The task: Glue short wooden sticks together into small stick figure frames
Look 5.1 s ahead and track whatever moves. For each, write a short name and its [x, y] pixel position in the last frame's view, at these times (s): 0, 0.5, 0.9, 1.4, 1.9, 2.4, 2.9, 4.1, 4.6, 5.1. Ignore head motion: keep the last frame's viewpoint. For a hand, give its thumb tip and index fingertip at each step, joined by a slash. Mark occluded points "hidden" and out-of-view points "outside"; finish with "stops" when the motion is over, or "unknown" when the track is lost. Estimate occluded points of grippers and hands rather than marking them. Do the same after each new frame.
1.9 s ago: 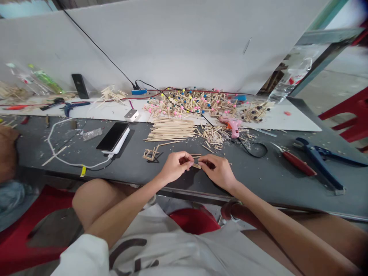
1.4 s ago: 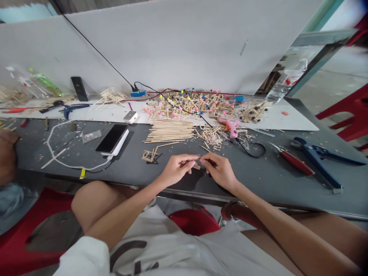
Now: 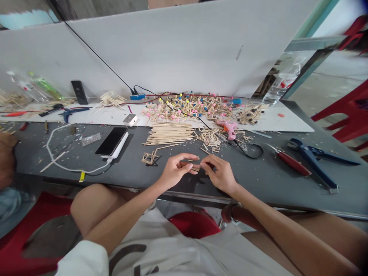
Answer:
pink hot glue gun: [228, 127] [228, 127] [228, 127] [228, 127] [228, 127] [236, 122] [241, 127] [230, 153] stops
left hand: [196, 165]/[197, 158] [192, 168]/[197, 169] [197, 174]/[194, 166] [196, 172]/[193, 165] [195, 173]/[194, 165] [198, 177]/[196, 166] [196, 175]/[197, 166] [199, 169]/[197, 159] stops
right hand: [203, 163]/[202, 167] [224, 146]/[221, 143] [228, 143]/[227, 146] [242, 136]/[240, 142] [236, 132]/[237, 126] [238, 129]/[241, 123] [235, 141]/[241, 132] [228, 162]/[239, 167] stops

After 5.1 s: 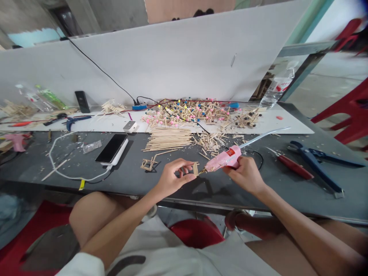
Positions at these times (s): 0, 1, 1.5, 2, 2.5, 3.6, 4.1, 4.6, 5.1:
pink hot glue gun: [225, 159] [225, 158] [225, 157] [225, 156] [225, 155] [225, 154] [241, 139] [232, 131] [226, 134]
small panel of glued wooden sticks: [195, 169] [196, 171] [197, 171] [197, 172] [197, 172] [197, 173] [197, 173] [196, 172] [184, 158]
left hand: [197, 176]/[197, 165] [197, 178]/[196, 166] [196, 179]/[196, 167] [197, 179]/[196, 167] [198, 179]/[197, 168] [199, 181]/[198, 169] [198, 180]/[197, 169] [197, 180]/[197, 168] [185, 163]/[183, 155]
right hand: [226, 167]/[237, 172] [226, 166]/[234, 171] [226, 165]/[234, 170] [225, 164]/[233, 168] [224, 163]/[232, 167] [225, 162]/[232, 165] [231, 151]/[238, 149] [225, 139]/[231, 138] [219, 148]/[214, 142]

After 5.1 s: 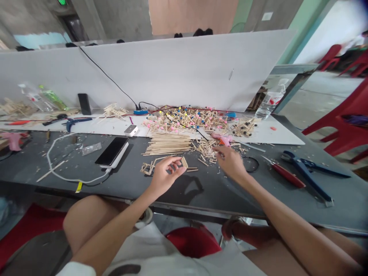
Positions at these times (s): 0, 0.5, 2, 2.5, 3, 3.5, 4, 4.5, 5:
small panel of glued wooden sticks: [184, 163] [186, 165] [191, 173] [197, 182] stops
short wooden stick: [193, 171] [193, 177] [207, 176] [204, 183] [201, 184] stops
left hand: [185, 168]/[183, 160] [187, 171]/[184, 162] [192, 179]/[191, 168] [197, 190]/[197, 176] stops
right hand: [217, 154]/[213, 149] [199, 179]/[194, 179] [209, 183]/[207, 171] [205, 192]/[202, 177] [204, 192]/[200, 178] stops

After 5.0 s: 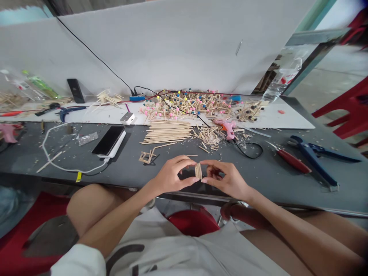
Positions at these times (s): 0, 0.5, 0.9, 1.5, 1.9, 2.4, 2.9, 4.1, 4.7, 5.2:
small panel of glued wooden sticks: [198, 172] [198, 172] [198, 172] [199, 171] [202, 175] [203, 178] [197, 171] stops
left hand: [197, 180]/[198, 165] [197, 180]/[198, 166] [197, 181]/[198, 166] [197, 181]/[198, 165] [198, 185]/[201, 167] [201, 191]/[202, 167] [185, 159]/[187, 154] [189, 173]/[191, 174] stops
right hand: [202, 179]/[200, 165] [203, 180]/[199, 166] [203, 180]/[199, 166] [206, 176]/[202, 164] [206, 175]/[197, 178] [206, 181]/[199, 184] [199, 174]/[198, 171] [204, 172]/[201, 171] stops

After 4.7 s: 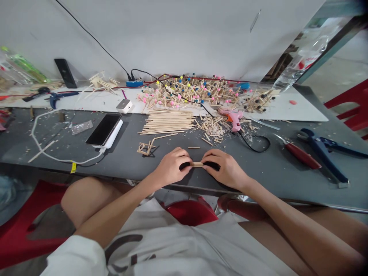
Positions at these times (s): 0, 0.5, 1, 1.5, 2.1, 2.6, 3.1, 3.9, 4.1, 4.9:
left hand: [191, 165]/[193, 166] [191, 165]/[193, 167] [191, 165]/[191, 169] [189, 165]/[192, 161] [191, 165]/[194, 167] [189, 166]/[196, 161] stops

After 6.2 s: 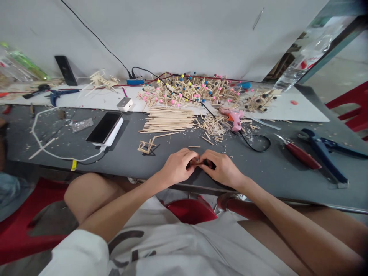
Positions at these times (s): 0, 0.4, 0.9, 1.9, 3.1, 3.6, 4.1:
left hand: [192, 164]/[198, 161] [191, 165]/[197, 161] [188, 164]/[196, 159] [188, 164]/[190, 164] [193, 164]/[194, 164] stops
right hand: [203, 165]/[202, 164] [203, 165]/[202, 166] [206, 165]/[202, 164] [207, 165]/[202, 162] [204, 165]/[200, 162] [208, 167]/[205, 159] [214, 160]/[208, 158]

